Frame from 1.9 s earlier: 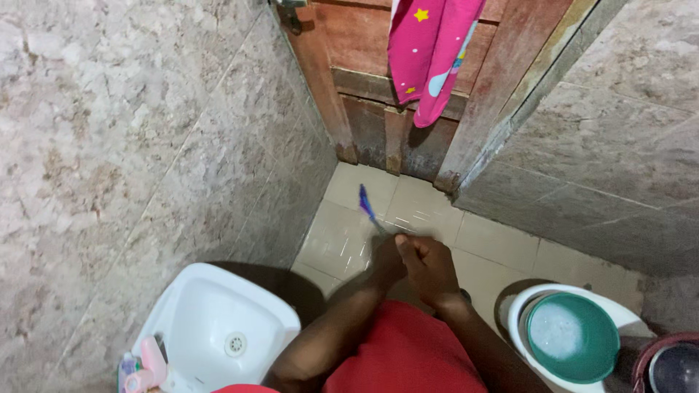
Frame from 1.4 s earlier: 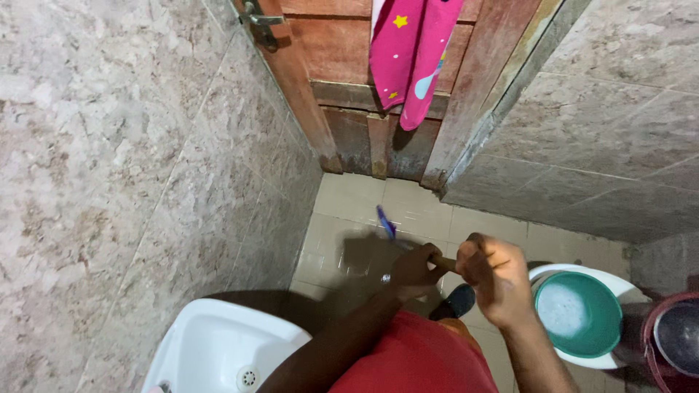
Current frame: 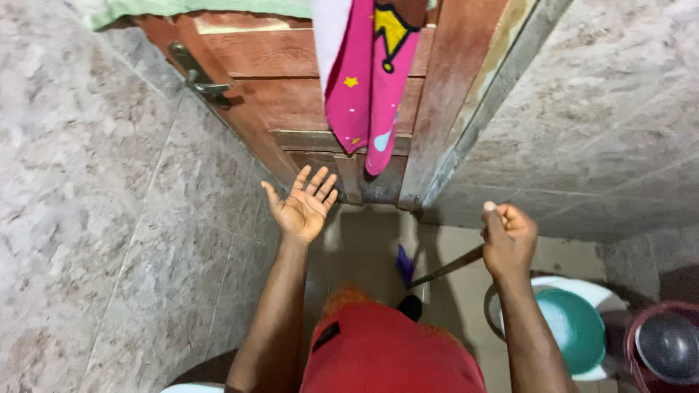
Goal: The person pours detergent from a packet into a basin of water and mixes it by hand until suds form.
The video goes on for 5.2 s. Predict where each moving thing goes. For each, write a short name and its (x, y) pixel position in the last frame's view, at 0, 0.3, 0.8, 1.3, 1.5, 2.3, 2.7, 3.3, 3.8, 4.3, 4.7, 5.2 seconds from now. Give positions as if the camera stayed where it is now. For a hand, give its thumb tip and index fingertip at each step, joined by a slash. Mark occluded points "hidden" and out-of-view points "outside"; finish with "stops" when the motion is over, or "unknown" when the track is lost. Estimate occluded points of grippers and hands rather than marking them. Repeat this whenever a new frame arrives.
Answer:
blue-purple broom with wooden handle: (450, 267) (442, 259) (391, 261) (373, 300) (367, 303) (420, 315) (381, 266) (396, 294) (360, 287) (367, 315) (336, 285) (353, 310)
left hand: (262, 182)/(311, 164) (285, 149)/(336, 142) (302, 152)/(334, 172) (340, 200)/(357, 226) (334, 199)/(353, 225) (341, 183)/(354, 202) (328, 186)/(336, 194) (319, 183)/(328, 196) (315, 191)/(325, 202) (313, 198)/(321, 208) (309, 192)/(318, 204) (300, 192)/(310, 204)
right hand: (488, 204)/(485, 222) (502, 190)/(496, 208) (412, 237)/(412, 245) (368, 312)/(376, 299) (376, 316)/(369, 306) (404, 322)/(397, 327) (369, 290)/(367, 296) (377, 309)/(376, 312) (351, 317)/(349, 317) (351, 325)/(352, 330) (328, 315)/(326, 315) (344, 317)/(340, 322)

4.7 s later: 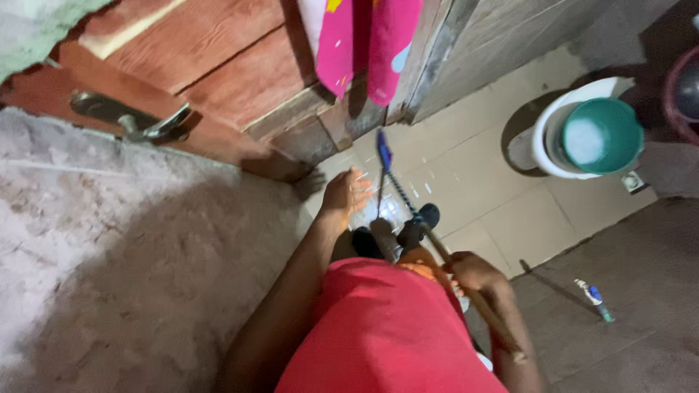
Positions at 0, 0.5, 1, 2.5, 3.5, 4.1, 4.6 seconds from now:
blue-purple broom with wooden handle: (433, 238) (448, 247) (406, 219) (409, 247) (431, 178) (418, 181) (432, 185)
left hand: (350, 171)/(360, 176) (339, 175)/(349, 181) (337, 192)/(345, 197) (347, 198)/(357, 201) (343, 200)/(357, 201) (341, 203)/(352, 203) (332, 214)/(343, 214)
right hand: (449, 268)/(443, 270) (445, 258)/(443, 264) (403, 223)/(404, 230) (436, 267)/(446, 264) (443, 188)/(451, 184) (435, 197)/(431, 186) (444, 197)/(450, 192)

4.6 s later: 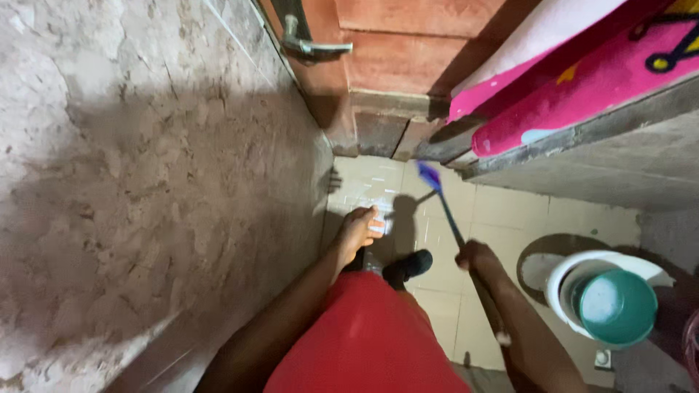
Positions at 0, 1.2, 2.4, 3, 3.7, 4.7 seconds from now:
blue-purple broom with wooden handle: (460, 242) (441, 249) (430, 246) (475, 272) (590, 312) outside
left hand: (373, 208)/(378, 214) (417, 202)/(415, 210) (417, 170)/(433, 192) (439, 177)/(450, 201) (529, 210)/(527, 235) (694, 322)/(657, 334)
right hand: (462, 259)/(469, 259) (436, 256)/(436, 268) (427, 255)/(427, 261) (485, 267)/(474, 264) (626, 318)/(589, 301) outside

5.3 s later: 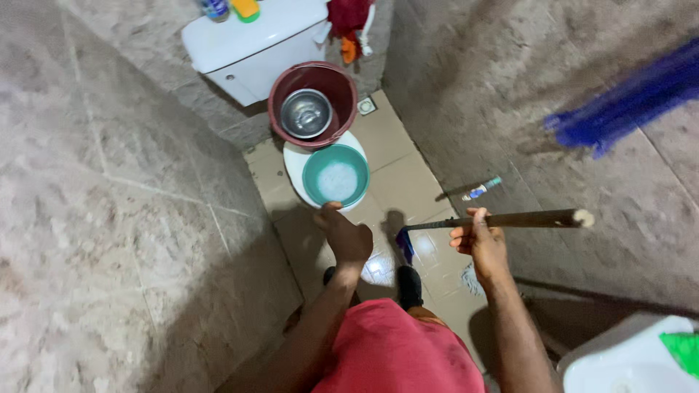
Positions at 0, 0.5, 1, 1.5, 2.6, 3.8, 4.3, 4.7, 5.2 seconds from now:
blue-purple broom with wooden handle: (470, 222) (508, 243) (518, 215) (528, 183) (518, 160) (516, 175) stops
left hand: (357, 227)/(344, 207) (403, 216)/(397, 191) (497, 227)/(493, 201) (513, 219)/(521, 204) (497, 165)/(510, 164) (437, 220)/(470, 208) (350, 244)/(387, 226) (277, 269)/(317, 254) (203, 268)/(247, 246)
right hand: (482, 210)/(467, 212) (547, 239)/(536, 242) (581, 209)/(572, 214) (591, 173)/(581, 181) (585, 150)/(562, 156) (548, 209)/(500, 211) (481, 211)/(438, 220) (442, 234)/(401, 237) (387, 217)/(353, 227)

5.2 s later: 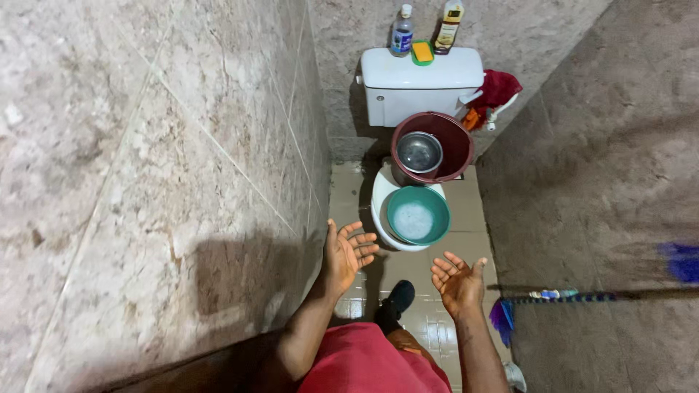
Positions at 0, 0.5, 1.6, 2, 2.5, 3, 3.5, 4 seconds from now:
stainless steel bowl: (419, 153) (419, 153) (419, 153) (419, 152) (445, 141) (418, 154) (431, 142) (451, 186)
left hand: (328, 221)/(360, 224) (349, 178)/(372, 184) (392, 140)/(413, 147) (386, 140)/(406, 146) (380, 144)/(399, 149) (379, 152)/(396, 160) (377, 153)/(402, 159) (390, 155)/(415, 168)
right hand: (486, 260)/(446, 255) (466, 194)/(434, 200) (439, 165)/(438, 172) (429, 162)/(432, 169) (456, 151)/(466, 143) (427, 163)/(432, 164) (443, 158)/(445, 154) (463, 202)/(471, 202)

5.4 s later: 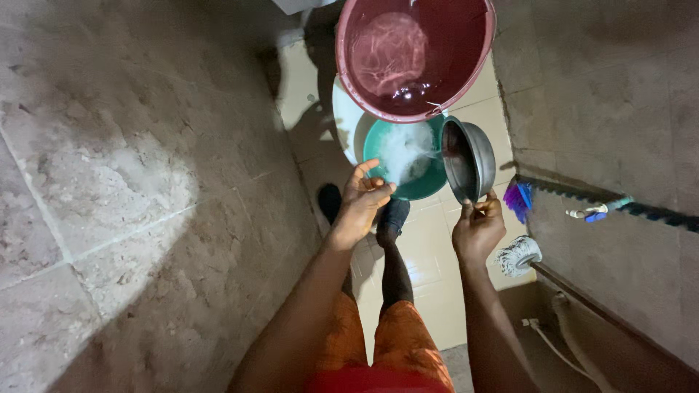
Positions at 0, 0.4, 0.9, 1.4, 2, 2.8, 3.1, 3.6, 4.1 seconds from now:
stainless steel bowl: (467, 160) (509, 136) (429, 47) (399, 49) (471, 83) (467, 200) (481, 199) (512, 182) (463, 62)
left hand: (391, 185)/(378, 162) (386, 171)/(375, 155) (383, 154)/(369, 134) (353, 143)/(364, 141) (358, 164)/(395, 157) (364, 162)/(379, 172) (367, 156)/(376, 169) (381, 146)/(387, 160) (358, 89)/(370, 103)
right hand: (467, 200)/(476, 209) (501, 194)/(509, 199) (439, 82)/(447, 85) (420, 74)/(422, 72) (486, 120)/(495, 103) (476, 230)/(484, 227) (466, 227)/(473, 238) (481, 219)/(485, 229) (452, 124)/(454, 123)

